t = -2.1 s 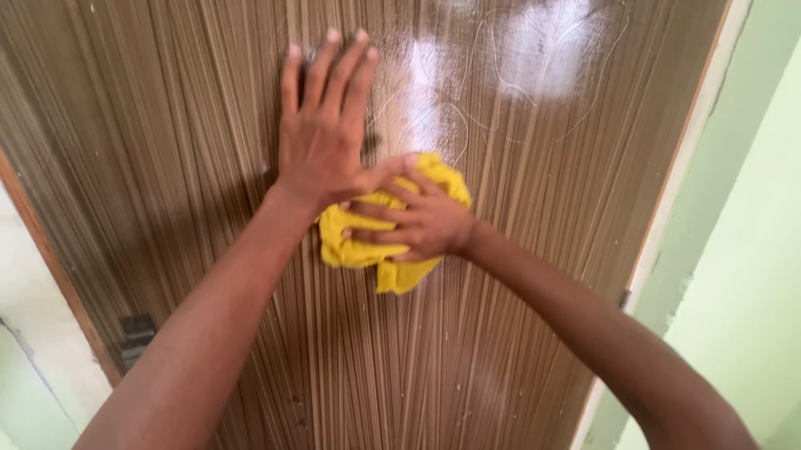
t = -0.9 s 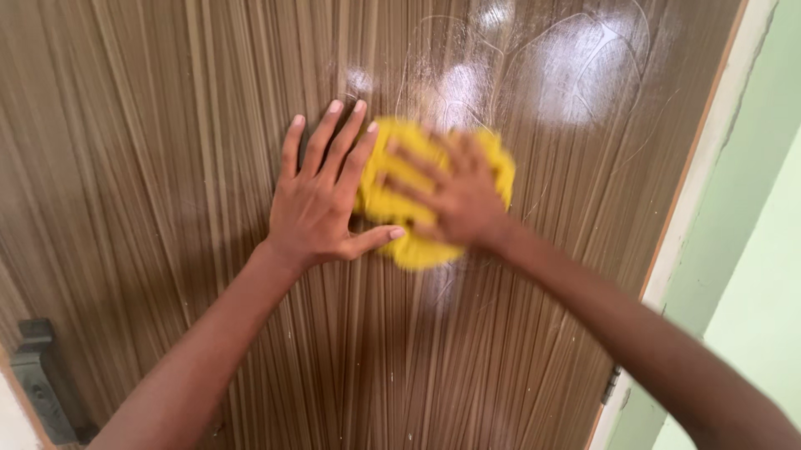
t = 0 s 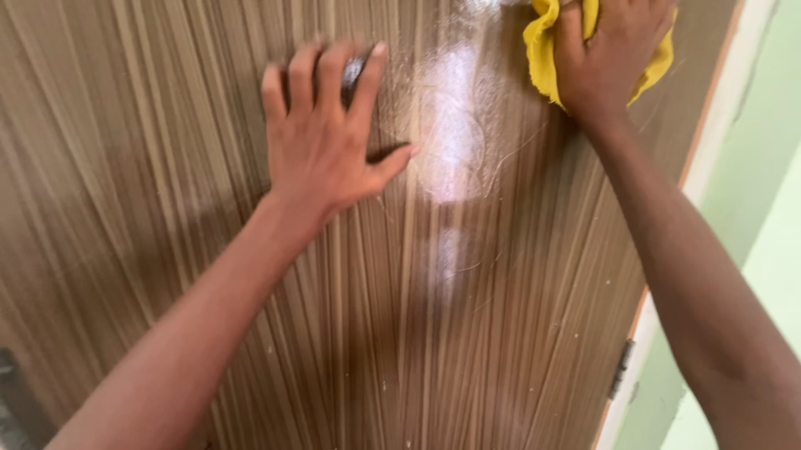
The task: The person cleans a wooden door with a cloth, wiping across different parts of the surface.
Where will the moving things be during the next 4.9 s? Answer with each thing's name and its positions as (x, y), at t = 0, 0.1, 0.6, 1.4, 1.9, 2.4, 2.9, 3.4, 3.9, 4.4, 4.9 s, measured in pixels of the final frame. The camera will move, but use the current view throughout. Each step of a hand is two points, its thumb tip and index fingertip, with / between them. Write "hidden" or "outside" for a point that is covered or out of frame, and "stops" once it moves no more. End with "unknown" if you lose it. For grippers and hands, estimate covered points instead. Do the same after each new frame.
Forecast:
yellow cloth: (588, 58) (611, 40) (680, 56) outside (632, 68) (606, 91) (416, 75) outside (165, 84) (474, 64) (618, 90)
left hand: (404, 154)/(364, 65) (425, 125)/(388, 11) (424, 107)/outside (450, 63)/outside (58, 107)/outside (71, 153)/outside (110, 186)/(33, 124) (29, 187)/outside (56, 185)/outside (151, 129)/(26, 26) (126, 107)/outside

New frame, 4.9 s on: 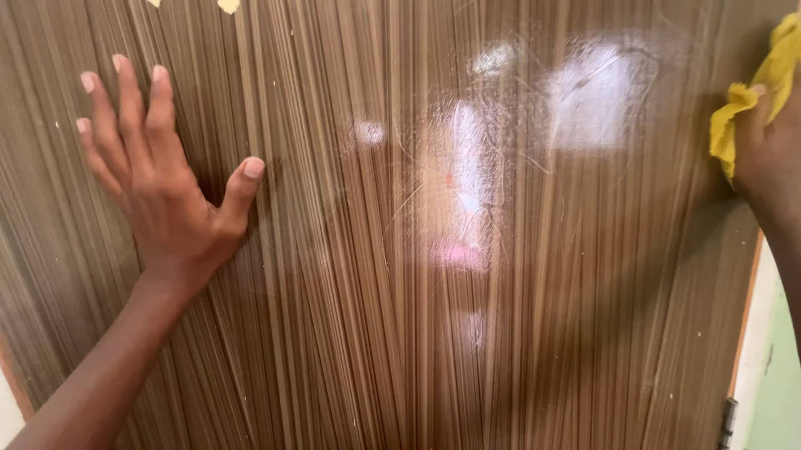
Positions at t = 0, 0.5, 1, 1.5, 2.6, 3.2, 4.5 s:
yellow cloth: (763, 100) (746, 101) (707, 83) (467, 98) (632, 95) (620, 98) (740, 119)
left hand: (257, 161)/(158, 77) (267, 160)/(159, 74) (276, 170)/(168, 85) (287, 167)/(179, 73) (301, 201)/(228, 105) (295, 205)/(229, 115) (394, 271)/(358, 192)
right hand: (733, 94)/(774, 54) (735, 97)/(770, 55) (688, 68)/(769, 32) (418, 87)/(473, 19) (593, 111)/(621, 54) (588, 80)/(638, 51) (692, 147)/(727, 99)

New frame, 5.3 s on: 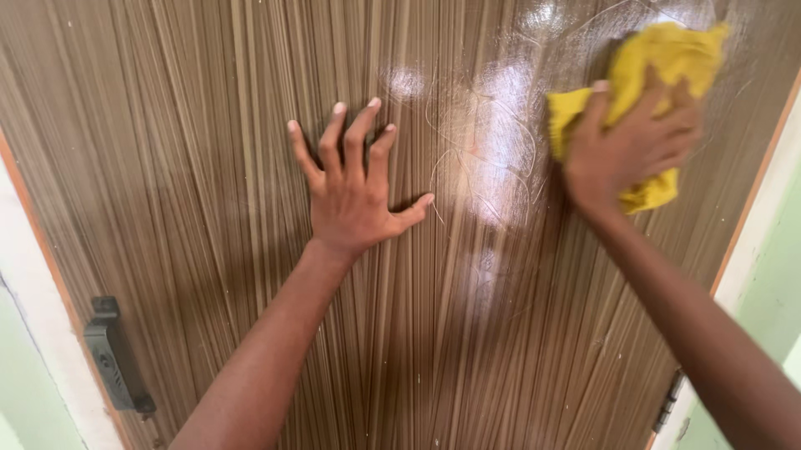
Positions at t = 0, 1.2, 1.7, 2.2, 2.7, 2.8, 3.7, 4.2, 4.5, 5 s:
yellow cloth: (641, 112) (716, 157) (542, 153) (621, 170) (668, 178) (617, 177) (691, 135) (559, 180) (480, 250) (711, 161)
left hand: (432, 190)/(383, 132) (434, 226)/(397, 121) (439, 223)/(400, 123) (437, 227)/(401, 123) (427, 261)/(414, 169) (428, 261)/(412, 170) (430, 263)/(404, 168) (438, 255)/(402, 163) (435, 257)/(398, 164) (434, 256)/(396, 165)
right hand: (607, 84)/(656, 72) (689, 136)/(731, 118) (499, 160)/(522, 120) (586, 189)/(598, 150) (631, 158)/(683, 134) (574, 166)/(625, 131) (636, 161)/(661, 114) (518, 187)/(556, 149) (449, 278)/(444, 239) (670, 156)/(713, 133)

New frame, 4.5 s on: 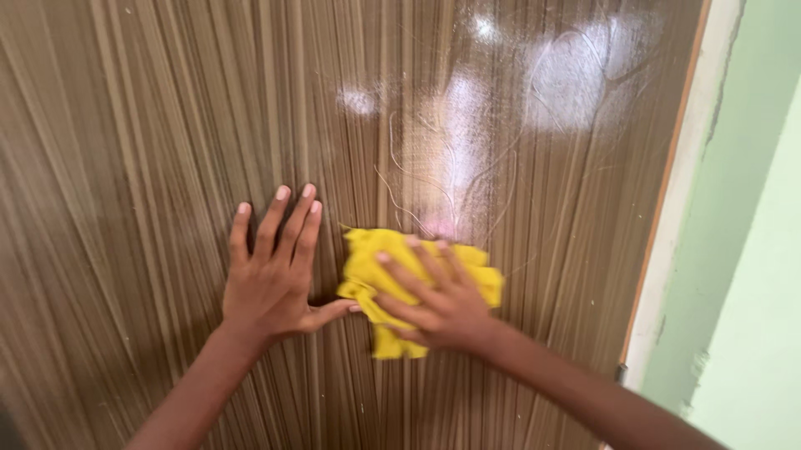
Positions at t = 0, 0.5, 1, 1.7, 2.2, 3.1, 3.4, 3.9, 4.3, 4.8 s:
yellow cloth: (413, 288) (623, 179) (425, 167) (619, 183) (394, 221) (661, 173) (658, 180) (388, 167) (381, 159) (598, 105)
left hand: (360, 304)/(310, 206) (360, 302)/(308, 207) (363, 311)/(310, 210) (358, 315)/(306, 210) (357, 312)/(309, 217) (350, 310)/(298, 216) (352, 312)/(300, 218) (358, 312)/(291, 223) (355, 300)/(284, 213) (354, 295)/(295, 212)
right hand: (384, 321)/(372, 280) (586, 176)/(621, 152) (383, 178)/(415, 132) (588, 166)/(633, 143) (351, 233)/(389, 187) (637, 197)/(640, 157) (630, 202)/(643, 157) (361, 197)/(343, 150) (339, 174)/(340, 151) (564, 107)/(581, 75)

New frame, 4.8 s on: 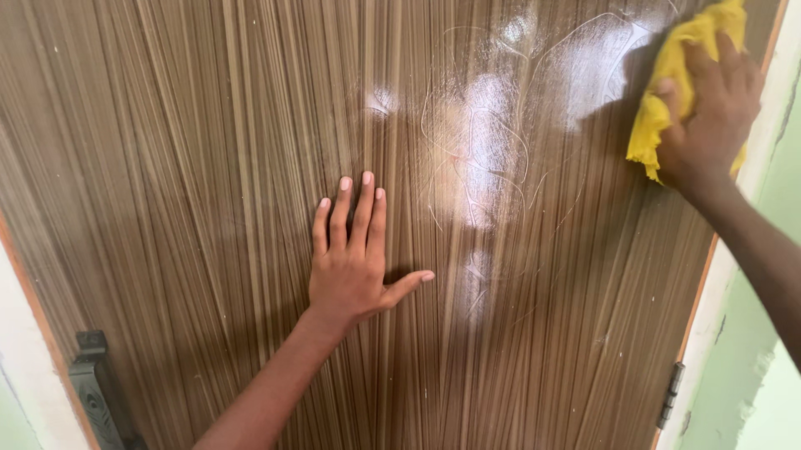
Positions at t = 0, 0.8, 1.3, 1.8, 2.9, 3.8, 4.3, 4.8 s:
yellow cloth: (691, 90) (562, 68) (776, 34) (550, 24) (736, 96) (646, 142) (641, 187) (431, 204)
left hand: (431, 276)/(376, 194) (448, 117)/(405, 19) (454, 91)/outside (461, 91)/outside (425, 255)/(388, 155) (406, 256)/(361, 159) (415, 258)/(362, 166) (411, 264)/(351, 173)
right hand: (652, 93)/(672, 59) (508, 74)/(507, 22) (726, 7)/outside (489, 40)/outside (697, 67)/(757, 30) (588, 167)/(609, 117) (606, 159)/(650, 133) (396, 238)/(397, 188)

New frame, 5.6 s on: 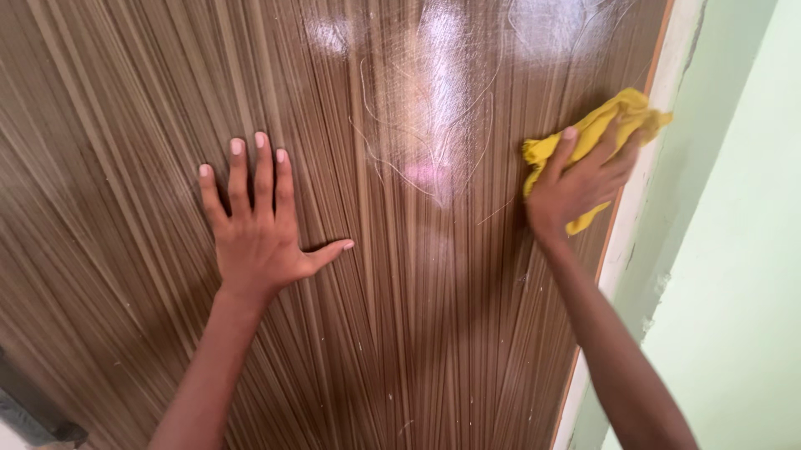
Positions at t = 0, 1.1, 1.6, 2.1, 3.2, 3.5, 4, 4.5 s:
yellow cloth: (591, 155) (589, 166) (370, 229) (546, 233) (515, 194) (502, 195) (502, 200) (521, 216)
left hand: (353, 244)/(279, 153) (361, 270)/(290, 190) (356, 277)/(303, 203) (359, 287)/(302, 201) (357, 279)/(302, 198) stops
right hand: (564, 131)/(612, 116) (567, 152)/(599, 133) (336, 252)/(337, 216) (511, 263)/(520, 235) (480, 182)/(508, 153) (465, 195)/(487, 165) (462, 207)/(482, 178) (480, 232)/(497, 199)

